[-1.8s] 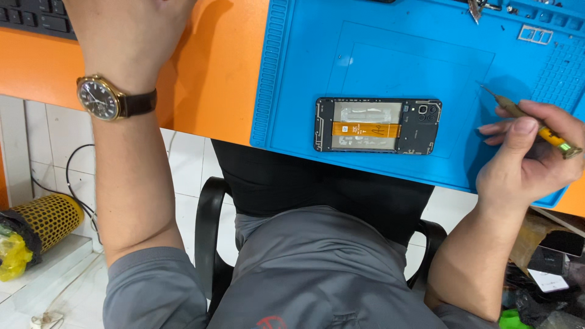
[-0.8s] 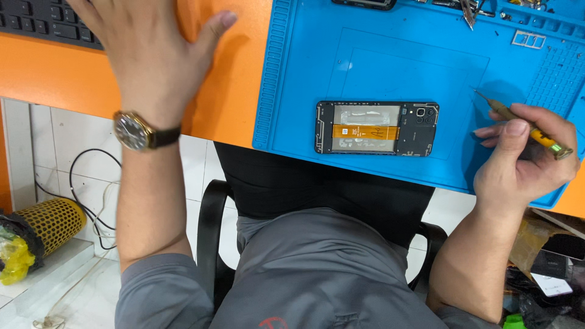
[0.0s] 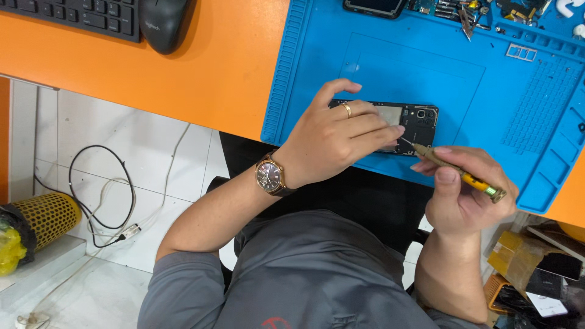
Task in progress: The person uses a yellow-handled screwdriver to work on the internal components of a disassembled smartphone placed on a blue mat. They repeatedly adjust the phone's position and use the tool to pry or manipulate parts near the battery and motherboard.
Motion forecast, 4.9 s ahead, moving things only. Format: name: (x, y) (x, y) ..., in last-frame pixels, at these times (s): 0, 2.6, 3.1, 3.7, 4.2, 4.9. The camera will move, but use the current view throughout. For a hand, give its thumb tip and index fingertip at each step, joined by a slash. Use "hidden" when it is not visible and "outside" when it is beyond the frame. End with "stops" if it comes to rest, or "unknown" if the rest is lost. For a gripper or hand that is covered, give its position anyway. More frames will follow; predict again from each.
yellow-handled screwdriver: (452, 169) (510, 157) (508, 157) (509, 159) (504, 156) (444, 127)
right hand: (445, 166)/(441, 152) (505, 153)/(506, 141) (504, 152)/(504, 142) (504, 156)/(505, 142) (498, 150)/(491, 141) (432, 118)/(431, 114)

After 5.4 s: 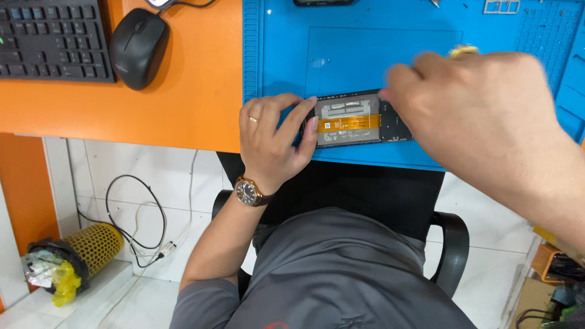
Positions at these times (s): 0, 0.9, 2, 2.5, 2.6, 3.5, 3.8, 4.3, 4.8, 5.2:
yellow-handled screwdriver: hidden hidden hidden (437, 88) (431, 88) hidden hidden hidden (438, 87) (450, 84)
opened black smartphone with orange flex cable: (356, 119) (361, 125) (352, 117) (354, 115) (353, 114) (351, 121) (350, 121) (349, 120) (346, 122) (342, 118)
left hand: (315, 118)/(312, 101) (377, 92)/(377, 91) (347, 52)/(350, 59) (364, 136)/(354, 112) (370, 144)/(361, 114) (365, 140)/(364, 113) (366, 140)/(364, 112) (367, 139)/(365, 110) (368, 140)/(365, 111) (363, 120)/(364, 108)
right hand: (400, 94)/(429, 104) (409, 107)/(409, 109) (462, 102)/(477, 92) (427, 97)/(442, 86) (426, 96)/(442, 90) (432, 90)/(439, 87) (424, 87)/(450, 77) (431, 90)/(463, 87) (435, 98)/(444, 74) (432, 101)/(426, 72)

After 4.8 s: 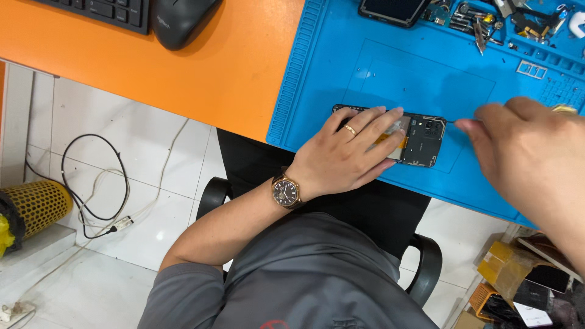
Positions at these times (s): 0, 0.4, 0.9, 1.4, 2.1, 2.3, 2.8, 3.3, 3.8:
yellow-handled screwdriver: (466, 125) (483, 125) (481, 126) (557, 142) (554, 131) (554, 131) (545, 132) (538, 134) (541, 148)
opened black smartphone with orange flex cable: (388, 136) (390, 132) (390, 132) (390, 132) (390, 132) (390, 132) (390, 132) (396, 122) (413, 121)
left hand: (396, 158)/(401, 130) (396, 138)/(401, 128) (449, 107)/(447, 118) (470, 99)/(458, 109) (456, 77)/(449, 91) (456, 78)/(453, 89) (455, 99)/(445, 103) (462, 153)/(439, 119) (428, 161)/(434, 92)
right hand: (461, 135)/(474, 115) (463, 136)/(463, 109) (474, 138)/(471, 118) (555, 140)/(558, 136) (552, 133)/(560, 129) (552, 133)/(559, 129) (545, 130)/(551, 127) (543, 129)/(544, 134) (537, 142)/(546, 140)

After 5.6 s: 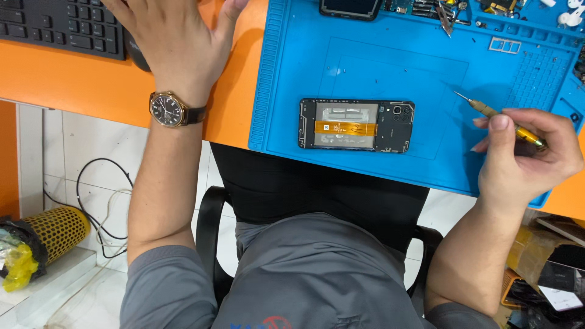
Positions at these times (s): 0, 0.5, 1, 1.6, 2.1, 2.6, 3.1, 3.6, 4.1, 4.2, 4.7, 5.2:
yellow-handled screwdriver: (501, 120) (501, 120) (502, 124) (530, 125) (461, 144) (429, 153) (431, 135) hidden hidden hidden (412, 158) (413, 156)
right hand: (499, 112)/(507, 116) (500, 112)/(507, 117) (501, 117)/(512, 115) (527, 128)/(530, 116) (448, 138)/(449, 132) (405, 149)/(410, 142) (403, 146)/(428, 119) (401, 151)/(424, 156) (404, 157)/(383, 146) (396, 159)/(388, 144) (408, 148)/(397, 152) (400, 155)/(382, 146)

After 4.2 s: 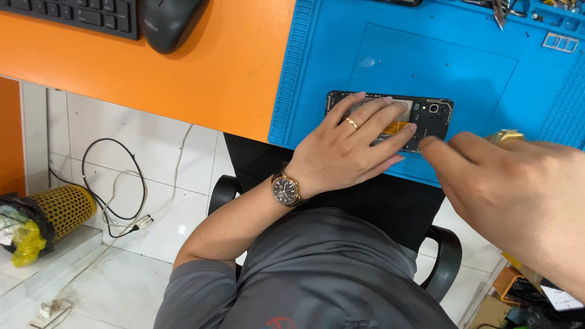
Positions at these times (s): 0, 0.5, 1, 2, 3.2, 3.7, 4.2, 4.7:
yellow-handled screwdriver: hidden (453, 159) (455, 158) (530, 152) (510, 160) (511, 161) (513, 164) (503, 164)
left hand: (405, 149)/(411, 127) (407, 129)/(413, 131) (411, 129)/(411, 127) (425, 112)/(420, 112) (408, 135)/(407, 129) (329, 61)/outside unknown
right hand: (433, 159)/(426, 142) (448, 148)/(436, 151) (439, 156)/(421, 145) (507, 151)/(528, 148) (488, 158)/(500, 154) (487, 169)/(503, 157) (488, 172)/(505, 160) (470, 163)/(485, 155)

